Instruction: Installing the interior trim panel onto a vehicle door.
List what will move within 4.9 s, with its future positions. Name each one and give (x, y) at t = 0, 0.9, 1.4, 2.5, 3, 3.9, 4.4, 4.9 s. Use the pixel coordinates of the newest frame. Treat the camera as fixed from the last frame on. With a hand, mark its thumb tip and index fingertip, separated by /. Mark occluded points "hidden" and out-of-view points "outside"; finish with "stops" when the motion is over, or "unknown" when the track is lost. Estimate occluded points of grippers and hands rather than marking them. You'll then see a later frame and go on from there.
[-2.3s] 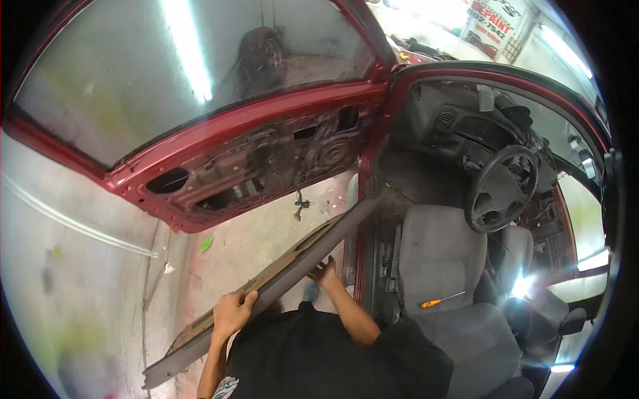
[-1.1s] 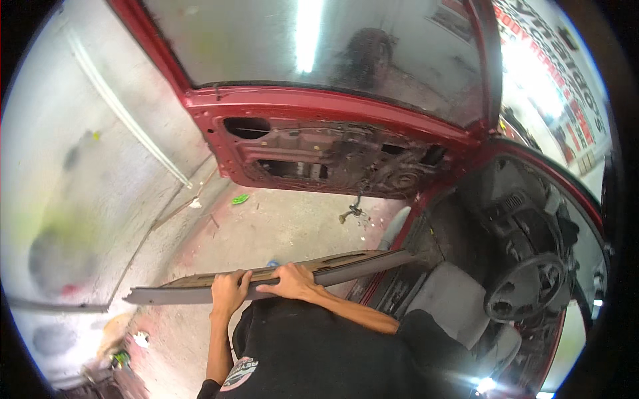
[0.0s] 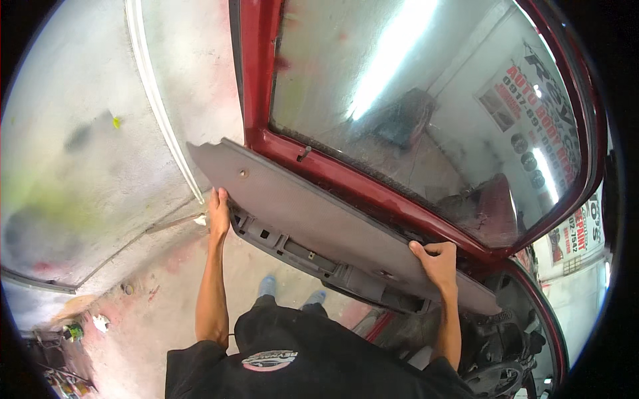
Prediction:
gray door trim panel: (327, 235) (366, 260) (356, 229) (345, 227) (344, 229) (336, 273) (335, 279) (330, 277)
small dark door lock knob: (304, 154) hidden hidden hidden hidden (300, 153) (290, 152) (283, 150)
left hand: (220, 187)/(223, 181) (190, 176)/(187, 172) (231, 184)/(234, 185) (240, 181)/(239, 181) (241, 179)/(234, 176) (293, 162)/(299, 148) (293, 152)/(281, 148) (274, 154)/(269, 148)
right hand: (412, 245)/(422, 256) (414, 236)/(419, 244) (436, 223)/(447, 240) (425, 233)/(437, 249) (420, 238)/(429, 252) (378, 269)/(384, 272) (368, 281)/(373, 289) (361, 285)/(364, 294)

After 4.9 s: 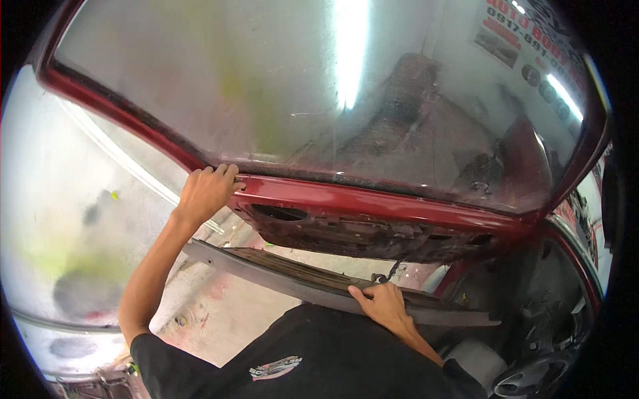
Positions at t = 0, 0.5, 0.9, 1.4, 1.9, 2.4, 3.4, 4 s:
gray door trim panel: (321, 286) (364, 299) (382, 311) (358, 322) (356, 331) (360, 339) (366, 342) (358, 331)
left hand: (230, 185)/(224, 181) (221, 183)/(222, 171) (231, 174)/(223, 171) (224, 170)/(221, 161) (221, 160)/(216, 152) (223, 151)/(215, 146) (217, 130)/(210, 126) (227, 145)/(217, 136)
right hand: (353, 291)/(365, 298) (336, 293)/(350, 303) (322, 295)/(337, 302) (300, 302)/(314, 312) (299, 307)/(312, 317) (312, 320)/(321, 324) (305, 331)/(316, 329) (291, 308)/(301, 303)

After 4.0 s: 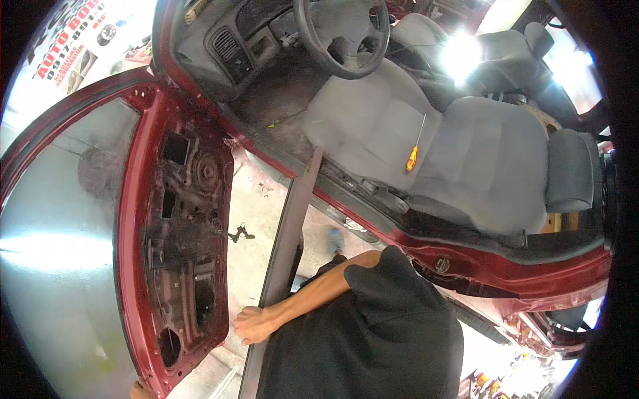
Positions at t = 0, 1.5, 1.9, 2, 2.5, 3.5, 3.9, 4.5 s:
gray door trim panel: (282, 269) (275, 255) (275, 263) (273, 269) (266, 318) (220, 335) (230, 342) (258, 379)
left hand: (140, 381)/(138, 385) (329, 167)/(326, 162) (204, 350)/(200, 349) (213, 384)/(212, 385) outside outside unknown
right hand: (249, 345)/(248, 332) (239, 321)/(239, 313) (247, 320)/(251, 313) (248, 321)/(253, 313) (243, 340)/(256, 325) (177, 297)/(207, 283) (207, 279)/(229, 282) (314, 204)/(312, 213)

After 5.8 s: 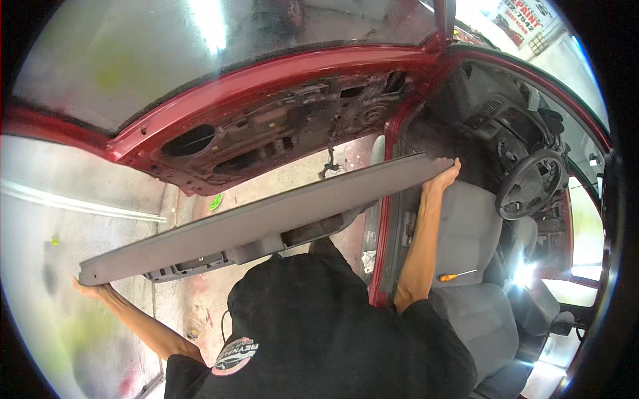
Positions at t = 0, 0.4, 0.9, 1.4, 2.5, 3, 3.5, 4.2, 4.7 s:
gray door trim panel: (270, 222) (307, 214) (326, 209) (334, 223) (349, 171) (327, 196) (316, 193) (313, 192) (311, 190)
left hand: (73, 278)/(76, 269) (111, 291)/(115, 284) (150, 278)/(158, 276) (172, 253)/(176, 255) (296, 202)/(286, 202) (311, 206)/(293, 214) (316, 195)/(297, 205) (322, 188)/(302, 199) (321, 187)/(301, 198)
right hand: (456, 161)/(442, 158) (459, 148)/(443, 162) (481, 142)/(447, 160) (486, 171)/(420, 208) (441, 115)/(410, 129) (384, 195)/(379, 194) (313, 199)/(321, 192) (310, 196)/(318, 191) (306, 184)/(313, 172)

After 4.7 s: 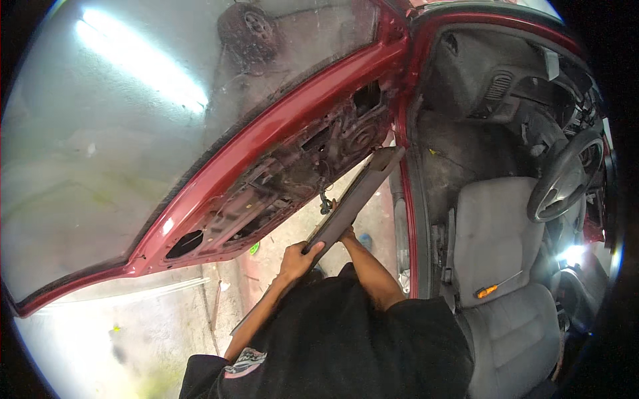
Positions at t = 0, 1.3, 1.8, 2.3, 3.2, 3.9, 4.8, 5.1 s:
gray door trim panel: (324, 234) (334, 237) (332, 252) (334, 258) (324, 278) (322, 271) (321, 248) (322, 231)
black wiring harness with connectors: (326, 202) (326, 202) (337, 214) (348, 217) (374, 204) (367, 193) (346, 186) (328, 182)
left hand: (322, 245)/(309, 254) (325, 254)/(315, 258) (331, 268)/(318, 265) (331, 280)/(319, 278) (317, 306)/(306, 299) (319, 294)/(306, 288) (314, 265)/(293, 266) (293, 244)/(287, 246)
right hand: (324, 220)/(328, 206) (340, 236)/(339, 227) (352, 252)/(347, 245) (354, 246)/(350, 239) (373, 264)/(370, 254) (333, 252)/(335, 236) (347, 229)/(343, 226) (348, 222)/(342, 222)

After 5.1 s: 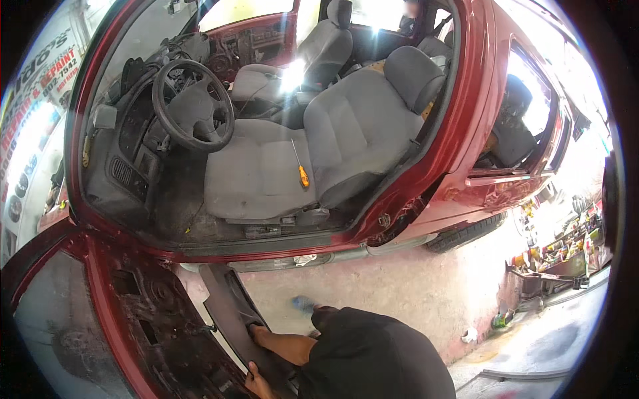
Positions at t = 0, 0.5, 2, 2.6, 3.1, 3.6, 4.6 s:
gray door trim panel: (248, 339) (241, 337) (214, 346) (194, 328) (209, 342) (211, 346) (214, 346)
black wiring harness with connectors: (212, 327) hidden (239, 309) (233, 313) (211, 322) (215, 321) (223, 322)
left hand: (249, 366)/(257, 371) (240, 360)/(246, 367) (207, 354)/(221, 363) (194, 341)/(208, 356) (217, 331)/(224, 345) (219, 331)/(228, 345) (220, 338)/(230, 351)
right hand: (245, 315)/(248, 319) (244, 328)/(254, 328) (247, 313)/(256, 301) (238, 310)/(252, 305) (238, 311)/(229, 306) (231, 305)/(223, 299) (237, 310)/(233, 303)

